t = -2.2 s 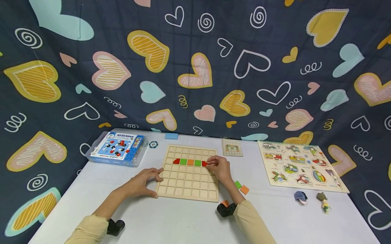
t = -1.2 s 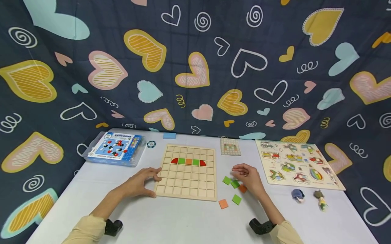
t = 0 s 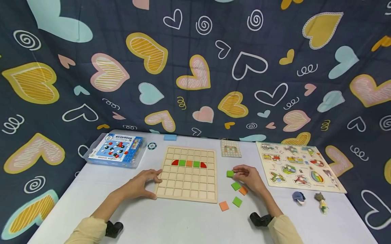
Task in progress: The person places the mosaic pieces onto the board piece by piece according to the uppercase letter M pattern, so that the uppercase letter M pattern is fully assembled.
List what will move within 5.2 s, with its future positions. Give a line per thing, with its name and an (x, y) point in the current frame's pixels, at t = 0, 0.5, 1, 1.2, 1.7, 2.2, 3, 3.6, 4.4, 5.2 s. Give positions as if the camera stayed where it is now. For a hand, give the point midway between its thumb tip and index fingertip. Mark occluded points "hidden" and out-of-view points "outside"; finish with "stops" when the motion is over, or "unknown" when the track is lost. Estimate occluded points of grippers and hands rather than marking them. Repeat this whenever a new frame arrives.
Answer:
green square tile: (230, 174) (222, 172) (208, 167) (201, 167) (189, 167) (179, 168) (175, 168) stops
right hand: (231, 173) (223, 171) (208, 167) (203, 166) (189, 166) (179, 168) (175, 167) (176, 166) (185, 167) (233, 181)

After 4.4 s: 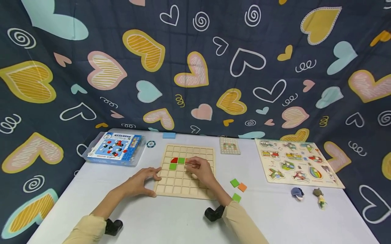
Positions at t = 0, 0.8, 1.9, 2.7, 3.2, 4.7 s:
green square tile: (235, 183) (235, 183) (232, 173) (221, 170) (210, 168) (190, 167)
right hand: (184, 165) (232, 178) (232, 172) (222, 168) (211, 166) (189, 166)

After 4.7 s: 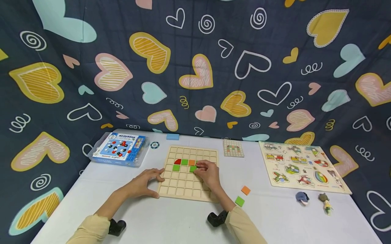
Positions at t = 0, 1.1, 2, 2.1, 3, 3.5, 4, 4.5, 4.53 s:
green square tile: (239, 201) (239, 201) (239, 201) (239, 201) (235, 195) (223, 183) stops
right hand: (193, 168) (216, 173) (240, 202) (239, 203) (236, 196) (224, 183) stops

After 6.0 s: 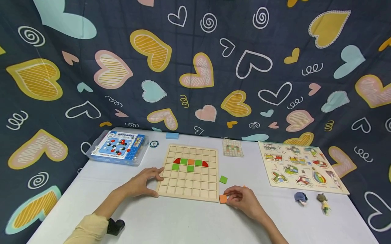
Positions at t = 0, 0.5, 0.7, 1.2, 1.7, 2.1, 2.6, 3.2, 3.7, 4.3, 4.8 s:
orange square tile: (223, 199) (219, 192) (212, 186) (197, 176) (181, 174) (177, 174) stops
right hand: (223, 199) (219, 191) (213, 186) (197, 176) (182, 174) (176, 174) (174, 173) (201, 173) (224, 179) (226, 178) (226, 174)

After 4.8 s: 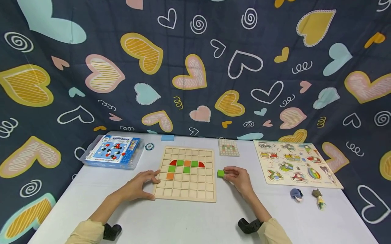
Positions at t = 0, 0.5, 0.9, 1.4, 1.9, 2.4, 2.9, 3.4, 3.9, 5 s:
green square tile: (221, 174) (217, 170) (209, 171) (205, 171) (202, 170) stops
orange square tile: (242, 189) (242, 189) (242, 189) (242, 189) (242, 189) (241, 189) (241, 189) (239, 187) (226, 181) (204, 178)
right hand: (222, 174) (218, 171) (210, 171) (205, 171) (203, 169) (221, 172) (240, 188) (240, 186) (228, 181) (204, 177)

